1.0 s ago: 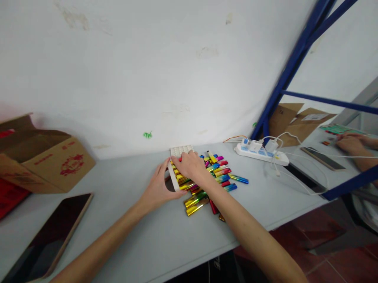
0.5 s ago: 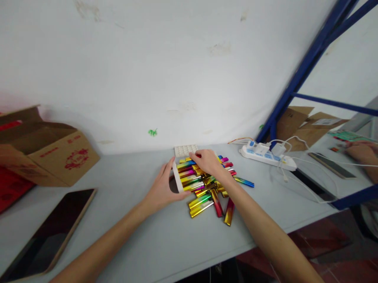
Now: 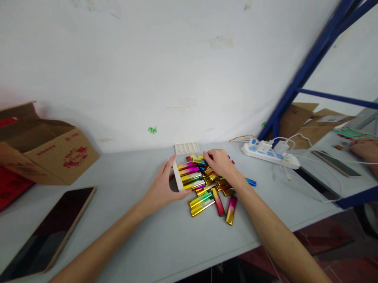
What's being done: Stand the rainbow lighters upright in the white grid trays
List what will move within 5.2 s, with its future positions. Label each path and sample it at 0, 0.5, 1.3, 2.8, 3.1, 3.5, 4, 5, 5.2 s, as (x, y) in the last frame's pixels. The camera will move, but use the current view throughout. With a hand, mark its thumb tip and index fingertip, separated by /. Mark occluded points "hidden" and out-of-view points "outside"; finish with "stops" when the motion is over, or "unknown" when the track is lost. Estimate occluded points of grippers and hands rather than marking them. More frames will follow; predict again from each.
white grid tray: (177, 176) (177, 177) (177, 179) (173, 178) (175, 179) (162, 175) (151, 159) (157, 151) (161, 151)
bunch of rainbow lighters: (191, 176) (190, 177) (191, 180) (188, 183) stops
left hand: (189, 190)/(176, 155) (189, 190)/(177, 156) (188, 196)/(177, 155) (183, 195)/(176, 158) (184, 195)/(178, 159) (169, 191)/(169, 159) (159, 168)/(152, 160) (179, 153)/(178, 154) (178, 150)/(177, 151)
right hand: (203, 153)/(206, 162) (205, 156)/(206, 161) (180, 170)/(179, 171) (187, 169)/(186, 167) (178, 180)/(178, 176) (181, 177)/(179, 174) (189, 166)/(188, 159) (197, 164)/(192, 165) (196, 164)/(192, 165)

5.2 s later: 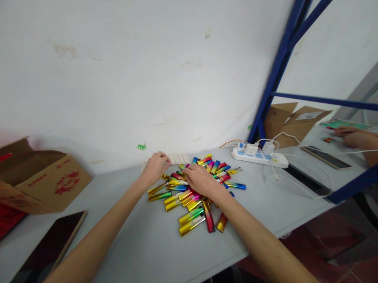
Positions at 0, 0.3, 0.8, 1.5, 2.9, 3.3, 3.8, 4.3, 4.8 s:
white grid tray: (178, 159) (147, 186) (149, 214) (171, 196) (171, 200) (170, 200) (173, 197) stops
magenta and gold lighter: hidden hidden hidden (183, 161) (183, 161) (183, 161) (185, 160) (175, 161) (173, 174)
left hand: (169, 163)/(169, 164) (131, 202)/(128, 203) (134, 232)/(134, 218) (161, 210)/(162, 190) (161, 216)/(159, 195) stops

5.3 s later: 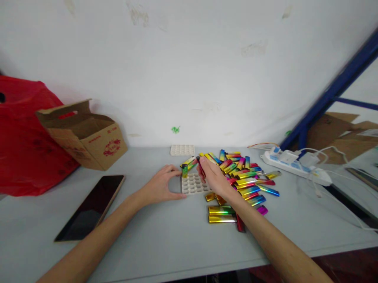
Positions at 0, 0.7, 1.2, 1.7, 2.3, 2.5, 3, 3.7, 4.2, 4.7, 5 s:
magenta and gold lighter: (200, 167) (186, 174) stops
red and gold lighter: (240, 224) (240, 224) (240, 224) (238, 214) (229, 156) (208, 155) (200, 168) (205, 171) (190, 178) (186, 178) (184, 177)
right hand: (197, 159)/(197, 171) (185, 175)/(189, 175) (238, 201)/(235, 198) (241, 228)/(233, 213) (236, 141)/(228, 153) (212, 138)/(208, 151) (197, 154)/(197, 170) (203, 153)/(203, 174) (187, 170)/(192, 174) (185, 182)/(190, 181) (204, 164)/(205, 167)

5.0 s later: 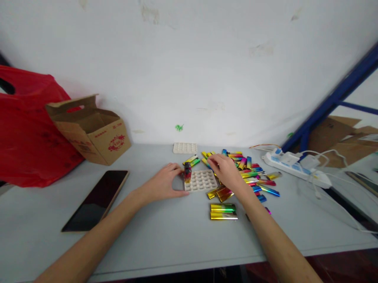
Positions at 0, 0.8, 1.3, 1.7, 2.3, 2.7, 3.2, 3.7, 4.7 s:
blue and gold lighter: (209, 162) (209, 157) (210, 162) (209, 167) (193, 173) (192, 177) (191, 178) (187, 179) (187, 179)
silver and gold lighter: (191, 159) (191, 159) (191, 159) (191, 159) (191, 159) (191, 159) (191, 159) (191, 159) (207, 157)
right hand: (207, 162)/(207, 165) (209, 158)/(211, 156) (205, 154)/(205, 162) (200, 164)/(207, 175) (194, 167)/(199, 177) (190, 178)/(196, 180) (191, 181)/(196, 179) (202, 164)/(202, 169) (207, 160)/(205, 159)

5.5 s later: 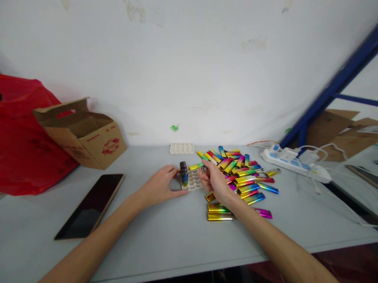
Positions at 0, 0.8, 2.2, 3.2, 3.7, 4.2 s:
silver and gold lighter: (204, 169) (190, 181) (177, 186) stops
green and gold lighter: (197, 167) (197, 167) (197, 168) (205, 169) stops
right hand: (201, 158)/(208, 177) (189, 173)/(193, 177) (204, 168)/(199, 166) (203, 159)/(200, 165) (197, 167)/(208, 179) (196, 169)/(202, 177)

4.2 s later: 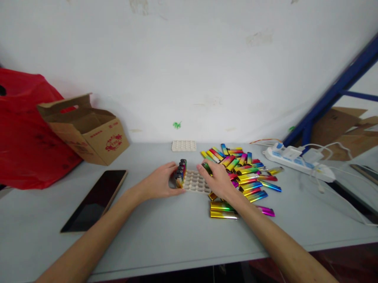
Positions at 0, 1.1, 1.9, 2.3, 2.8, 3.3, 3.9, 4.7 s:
green and gold lighter: (207, 168) (191, 167) stops
green and gold lighter: (206, 156) (206, 156) (204, 159) (204, 160) (207, 153) (206, 162) (209, 165) (192, 172)
right hand: (198, 166)/(204, 174) (191, 168)/(192, 172) (211, 164)/(212, 162) (209, 165)/(208, 162) (214, 146)/(215, 150) (204, 151)/(203, 166) (206, 152)/(208, 172) (193, 164)/(195, 171)

